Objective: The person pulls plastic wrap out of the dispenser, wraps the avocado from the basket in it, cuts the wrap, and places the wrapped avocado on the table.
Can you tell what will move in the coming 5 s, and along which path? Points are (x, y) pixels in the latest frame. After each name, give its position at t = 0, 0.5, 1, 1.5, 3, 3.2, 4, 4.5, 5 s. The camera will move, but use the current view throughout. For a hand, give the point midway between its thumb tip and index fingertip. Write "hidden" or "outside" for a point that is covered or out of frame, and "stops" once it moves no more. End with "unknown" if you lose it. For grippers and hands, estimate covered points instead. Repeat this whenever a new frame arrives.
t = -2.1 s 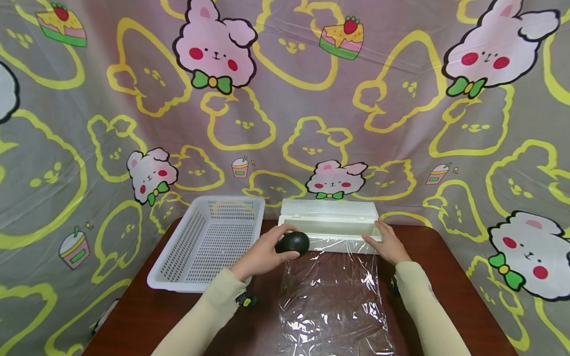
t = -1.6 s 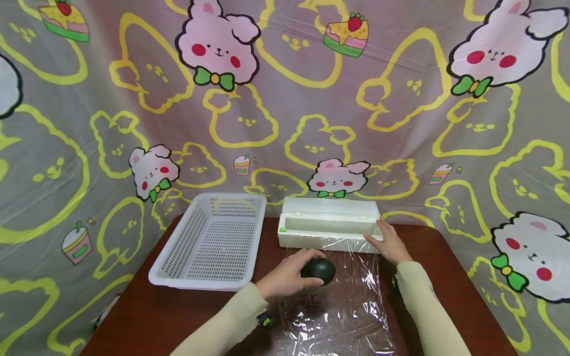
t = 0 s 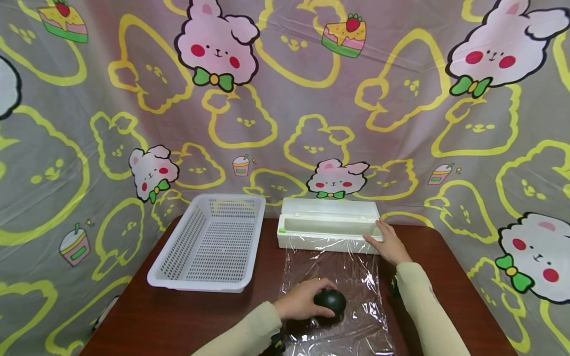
clear plastic wrap sheet: (336, 303) (336, 303) (336, 303) (336, 303) (333, 303) (333, 303) (333, 299) (332, 288) (332, 284)
left hand: (337, 303) (338, 303) (337, 303) (336, 301) (286, 346) (285, 348) (286, 334) (288, 308) (289, 289)

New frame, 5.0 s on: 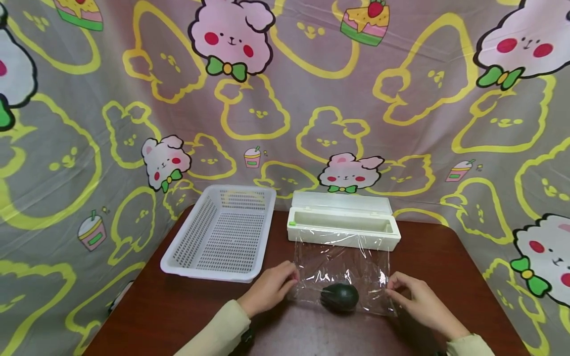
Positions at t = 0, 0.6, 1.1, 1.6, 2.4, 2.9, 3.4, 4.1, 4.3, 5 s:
left hand: (297, 282) (296, 274) (302, 275) (300, 272) (305, 276) (305, 276) (304, 278) (329, 292) (336, 292) (334, 293)
right hand: (387, 293) (384, 286) (379, 287) (377, 285) (370, 275) (339, 286) (341, 289) stops

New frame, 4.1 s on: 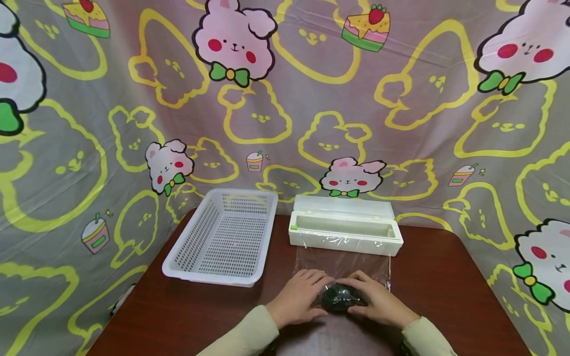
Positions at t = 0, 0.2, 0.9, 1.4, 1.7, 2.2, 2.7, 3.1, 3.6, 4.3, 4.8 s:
dark green avocado: (339, 297) (340, 298) (342, 297) (342, 296) (342, 295) (340, 294) (342, 292) (344, 291) (343, 287) stops
left hand: (331, 296) (337, 297) (336, 298) (335, 296) (335, 295) (339, 297) (337, 291) (339, 290) (339, 288) (340, 285) (339, 282)
right hand: (342, 297) (341, 298) (342, 295) (343, 297) (343, 297) (344, 293) (343, 292) (343, 292) (344, 288) stops

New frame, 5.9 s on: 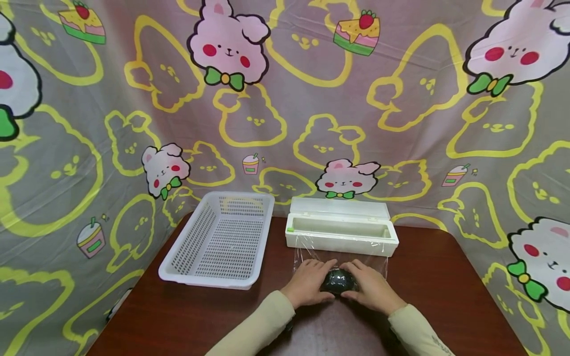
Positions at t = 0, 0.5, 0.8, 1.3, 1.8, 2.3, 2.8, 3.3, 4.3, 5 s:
dark green avocado: (338, 281) (338, 278) (338, 276) (339, 275) (338, 272) (338, 270) (338, 269) (336, 268) (337, 264) (336, 262)
left hand: (336, 280) (334, 277) (334, 275) (335, 274) (334, 270) (334, 269) (333, 268) (332, 268) (333, 263) (334, 261)
right hand: (341, 282) (339, 278) (339, 279) (340, 275) (338, 275) (338, 273) (338, 270) (337, 269) (337, 266) (337, 264)

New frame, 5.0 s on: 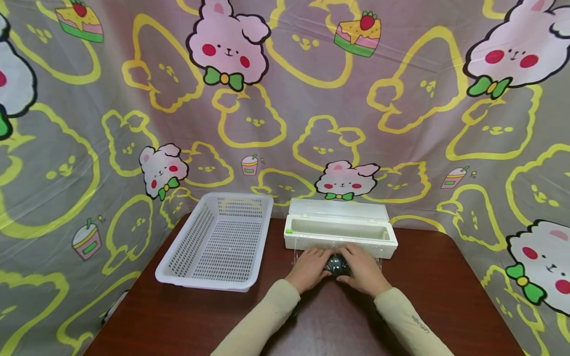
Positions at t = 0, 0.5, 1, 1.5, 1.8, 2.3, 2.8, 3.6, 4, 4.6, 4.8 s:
clear plastic wrap sheet: (337, 260) (337, 259) (337, 259) (337, 260) (337, 260) (337, 260) (325, 264) (324, 267) stops
left hand: (333, 263) (334, 262) (334, 262) (333, 262) (333, 262) (333, 262) (302, 234) (293, 237) stops
right hand: (336, 266) (336, 265) (337, 264) (336, 261) (338, 258) (336, 255) (336, 254) (338, 259) stops

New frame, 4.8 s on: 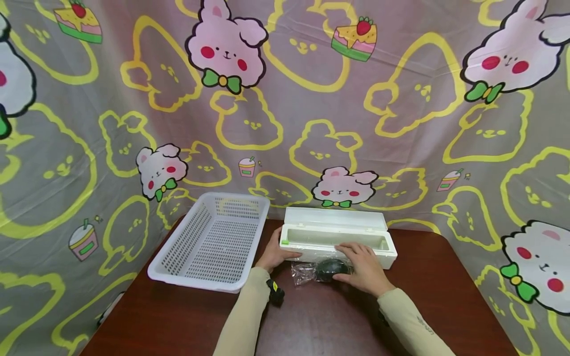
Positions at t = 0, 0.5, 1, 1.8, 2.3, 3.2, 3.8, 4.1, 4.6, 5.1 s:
right hand: (334, 262) (310, 249) (294, 246) (296, 248) (295, 247) (298, 248) (300, 248) stops

